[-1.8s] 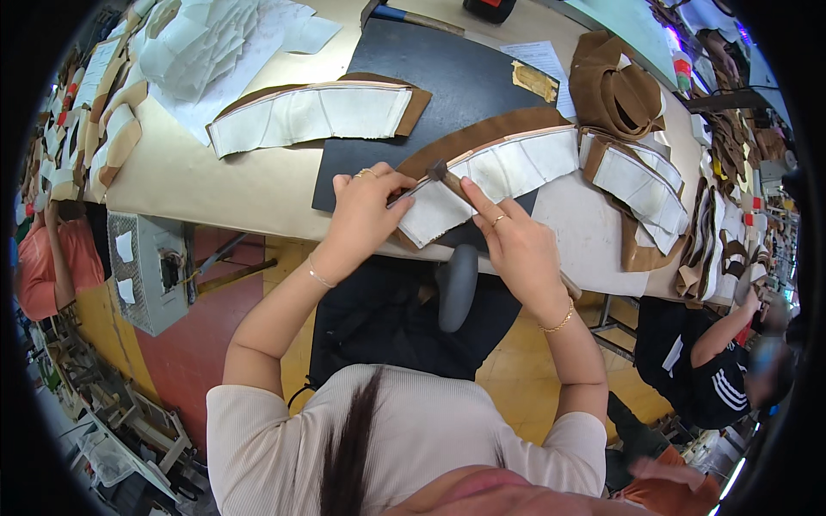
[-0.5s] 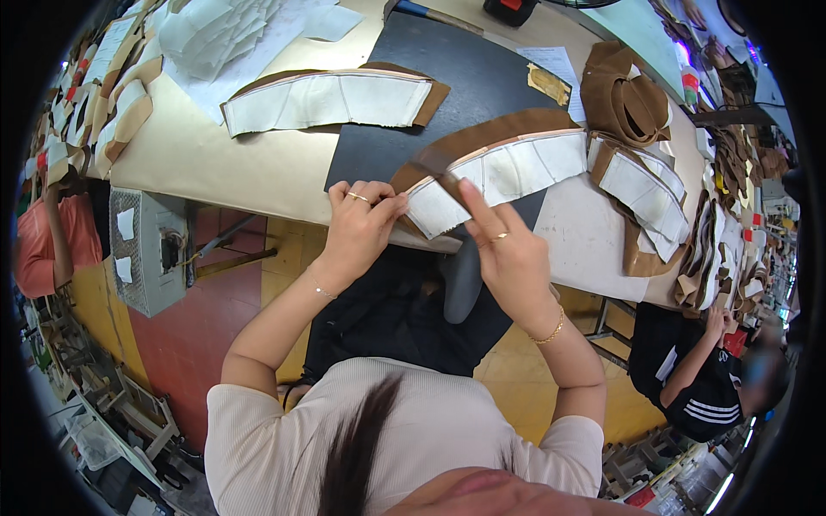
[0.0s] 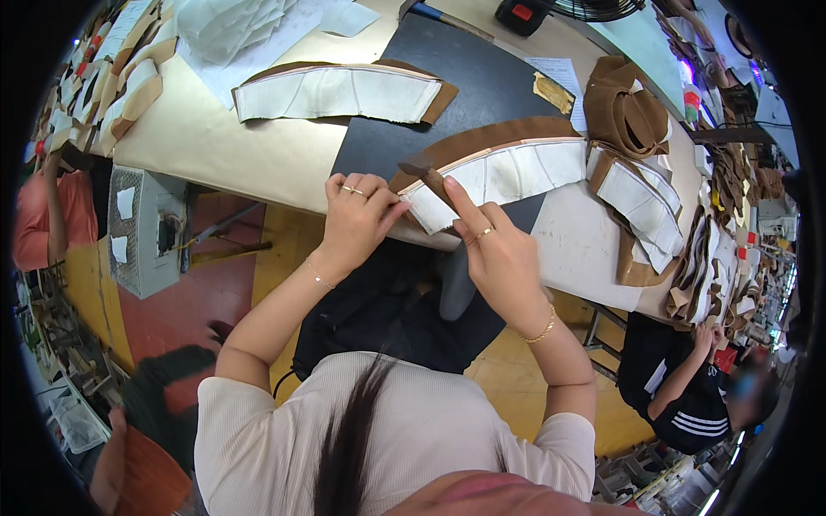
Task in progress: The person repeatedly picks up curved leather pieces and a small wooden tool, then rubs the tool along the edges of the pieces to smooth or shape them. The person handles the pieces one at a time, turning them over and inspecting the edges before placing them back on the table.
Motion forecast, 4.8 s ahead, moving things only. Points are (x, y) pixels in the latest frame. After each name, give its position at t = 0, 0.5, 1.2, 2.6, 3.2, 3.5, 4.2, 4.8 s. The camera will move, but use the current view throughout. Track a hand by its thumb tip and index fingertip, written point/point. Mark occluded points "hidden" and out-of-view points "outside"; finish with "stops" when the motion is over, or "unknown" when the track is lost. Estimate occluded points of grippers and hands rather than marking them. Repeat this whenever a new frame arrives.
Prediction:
wooden-handled hammer: (470, 219) (565, 226) (592, 259) stops
left hand: (402, 205)/(392, 199) outside unknown
right hand: (459, 228)/(442, 186) (547, 226)/(564, 205) (554, 196)/(569, 196) stops

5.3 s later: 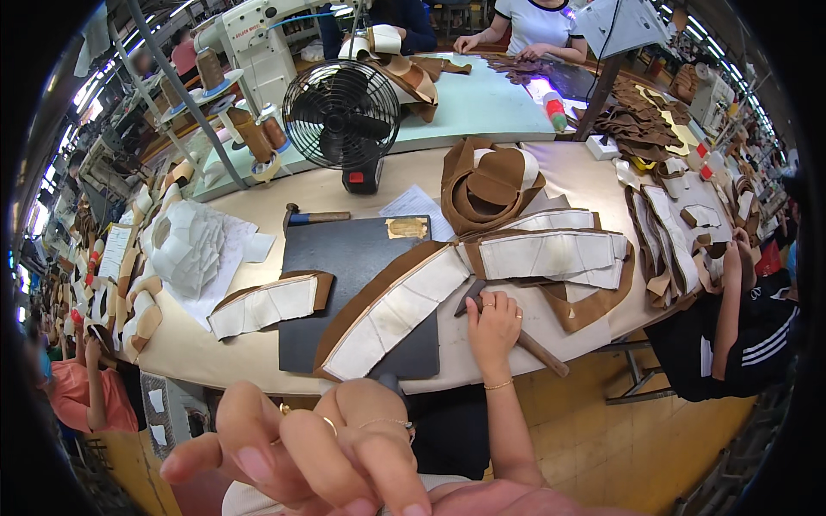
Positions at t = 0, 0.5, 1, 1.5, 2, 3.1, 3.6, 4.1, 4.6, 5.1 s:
curved brown leather piece with white lining: (392, 306) (392, 306) (392, 306) (392, 306) (392, 306) (392, 306) (392, 306) (392, 306) (384, 304) (353, 289)
small white heel stiffener: (156, 400) (156, 400) (156, 400) (165, 400) (169, 400) (138, 367) (337, 319) (510, 325) (485, 336) (464, 330)
left hand: outside/(162, 418) outside/(169, 449) (209, 325)/(188, 312) (147, 379)/(131, 382) (162, 391)/(158, 392) (134, 381)/(133, 378) (319, 353)/(324, 325) (379, 327)/(400, 324) (389, 298)/(411, 296) (323, 281)/(327, 259)
right hand: (469, 301)/(483, 297) (471, 301)/(485, 299) (471, 302)/(484, 297) (483, 299)/(495, 293) (495, 300)/(505, 297) (498, 294)/(508, 285) (398, 311)/(368, 307) (510, 316)/(504, 313) (484, 326)/(486, 322) (468, 317)/(480, 307)

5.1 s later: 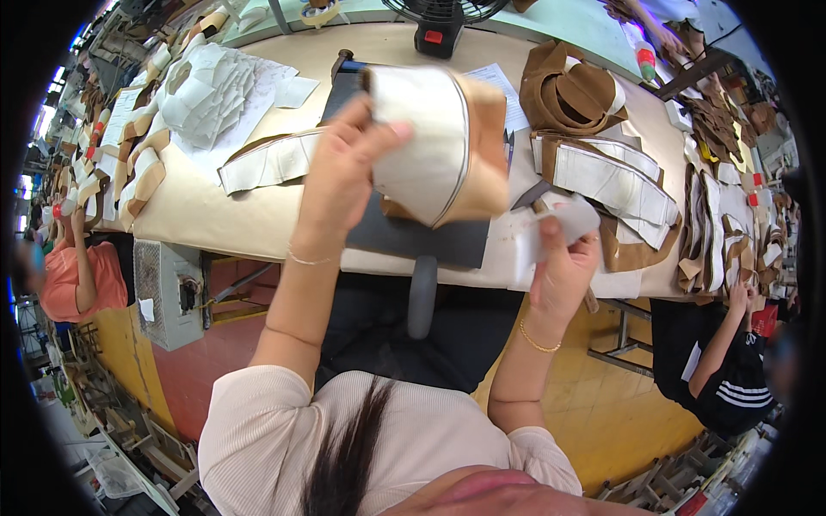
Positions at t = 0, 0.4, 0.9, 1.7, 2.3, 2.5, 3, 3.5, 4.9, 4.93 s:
curved brown leather piece with white lining: (432, 144) (433, 184) (425, 189) (439, 198) (439, 203) (441, 203) (444, 199) (445, 202) (420, 255) (420, 254)
small white heel stiffener: (558, 230) (469, 232) (452, 242) (438, 232) (414, 253) (432, 258) (437, 253) (438, 253) (435, 248) (433, 248)
left hand: (398, 125)/(403, 103) (409, 203)/(437, 209) (412, 223)/(429, 240) (424, 225)/(425, 221) (419, 251)/(429, 231) (429, 254)/(433, 231) (451, 244)/(445, 218) (445, 247)/(442, 220) (410, 260)/(404, 235) (407, 254)/(404, 229)
right hand: (547, 216)/(556, 209) (470, 223)/(484, 223) (456, 238)/(472, 230) (491, 231)/(500, 223) (458, 248)/(463, 249) (465, 256)/(464, 256) (472, 254)/(471, 253) (467, 260)/(487, 253) (466, 245)/(473, 214) (468, 245)/(473, 214)

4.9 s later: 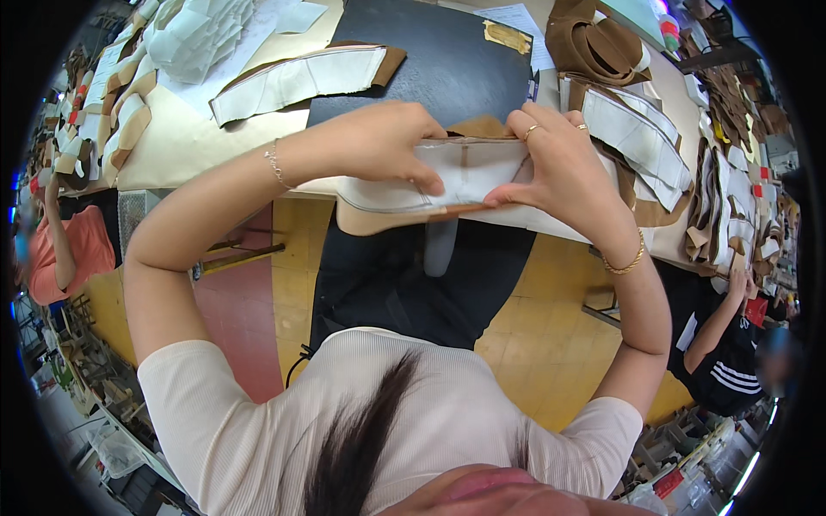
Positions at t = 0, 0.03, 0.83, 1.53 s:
curved brown leather piece with white lining: (445, 178) (445, 177) (444, 198) (444, 206)
left hand: (436, 182)/(428, 157) (433, 175)/(428, 150) (401, 226)/(431, 183) (405, 237)/(421, 186)
right hand: (499, 170)/(510, 138) (500, 171)/(510, 138) (497, 239)/(468, 209) (477, 243)/(455, 213)

